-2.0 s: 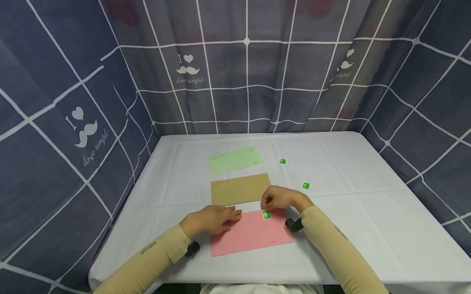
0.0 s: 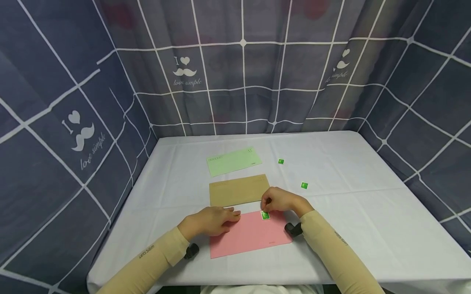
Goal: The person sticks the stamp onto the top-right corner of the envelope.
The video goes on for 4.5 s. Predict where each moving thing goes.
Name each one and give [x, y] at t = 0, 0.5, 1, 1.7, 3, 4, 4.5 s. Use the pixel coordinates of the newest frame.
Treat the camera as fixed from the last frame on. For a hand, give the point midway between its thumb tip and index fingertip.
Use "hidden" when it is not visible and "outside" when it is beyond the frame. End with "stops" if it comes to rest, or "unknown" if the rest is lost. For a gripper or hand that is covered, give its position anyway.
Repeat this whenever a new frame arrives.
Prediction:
right hand: [263, 213] [263, 213] [264, 212] [263, 212] [269, 202] [303, 182] [308, 183]

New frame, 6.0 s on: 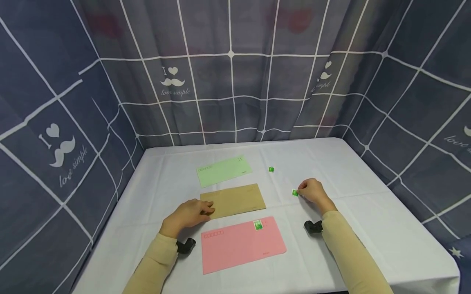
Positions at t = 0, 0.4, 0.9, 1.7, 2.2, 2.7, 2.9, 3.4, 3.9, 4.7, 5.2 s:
green postage stamp with white border: [295, 193] [295, 193] [294, 193] [295, 192] [295, 192] [295, 192] [295, 192] [292, 190] [287, 190] [283, 190] [279, 189]
right hand: [298, 193] [299, 194] [298, 193] [298, 191] [297, 191] [298, 192] [298, 191] [295, 189] [290, 188] [286, 188] [281, 187]

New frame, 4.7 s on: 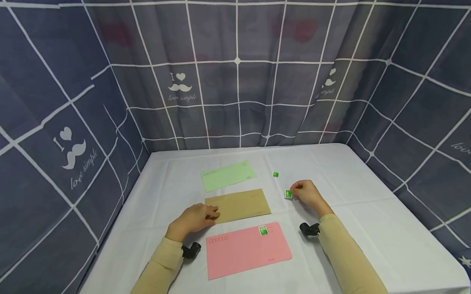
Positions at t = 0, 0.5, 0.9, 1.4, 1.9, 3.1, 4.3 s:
green postage stamp with white border: [288, 194] [284, 193] [284, 190] [282, 189] [282, 188] [279, 189] [273, 190]
right hand: [291, 192] [286, 191] [285, 189] [284, 187] [284, 186] [279, 187] [274, 189]

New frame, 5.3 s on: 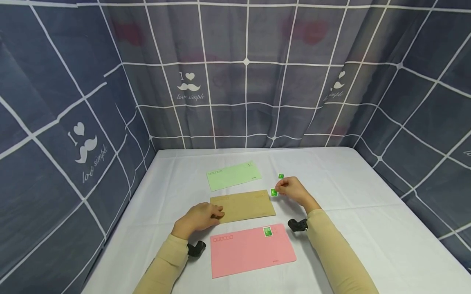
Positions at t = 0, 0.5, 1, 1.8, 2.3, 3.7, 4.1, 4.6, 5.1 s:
green postage stamp with white border: [274, 192] [270, 193] [268, 193] [266, 194] [264, 195] [262, 194] [261, 193] stops
right hand: [274, 190] [272, 191] [270, 191] [266, 192] [265, 193] [263, 193] [262, 191] [260, 192] [258, 191]

